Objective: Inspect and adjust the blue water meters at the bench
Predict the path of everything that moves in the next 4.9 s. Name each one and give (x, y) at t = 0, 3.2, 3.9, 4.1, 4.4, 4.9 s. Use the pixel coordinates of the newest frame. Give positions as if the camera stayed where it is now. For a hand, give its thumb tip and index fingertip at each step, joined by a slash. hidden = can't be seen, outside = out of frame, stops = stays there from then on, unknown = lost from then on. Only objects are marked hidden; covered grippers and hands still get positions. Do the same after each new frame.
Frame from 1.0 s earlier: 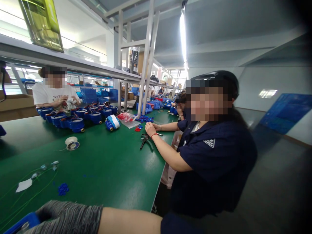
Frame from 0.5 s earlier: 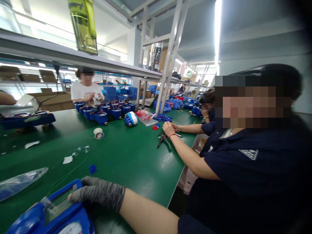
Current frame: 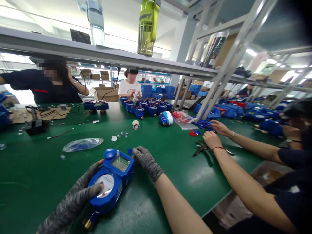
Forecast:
blue water meter with dial and LCD: (110, 182) hidden (103, 184) (104, 186) (103, 184) (103, 183)
right hand: (133, 150)/(132, 153) (136, 153)/(135, 154) (131, 184)/(127, 178) (130, 186)/(127, 182) (125, 179)/(121, 175) (125, 181)/(119, 175)

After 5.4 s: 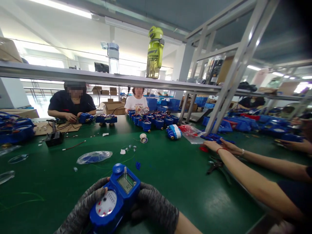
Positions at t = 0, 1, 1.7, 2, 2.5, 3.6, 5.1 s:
blue water meter with dial and LCD: (115, 198) (115, 189) (115, 187) (115, 188) (122, 197) (122, 202) (124, 201)
left hand: (103, 187)/(107, 179) (103, 182)/(103, 174) (103, 180)/(104, 174) (101, 178)/(96, 176) (110, 180)/(109, 173) stops
right hand: (135, 196)/(127, 189) (150, 176)/(147, 171) (141, 161)/(140, 161) (148, 165)/(148, 166) (149, 168)/(148, 168) (147, 197)/(145, 196) (143, 194)/(136, 188)

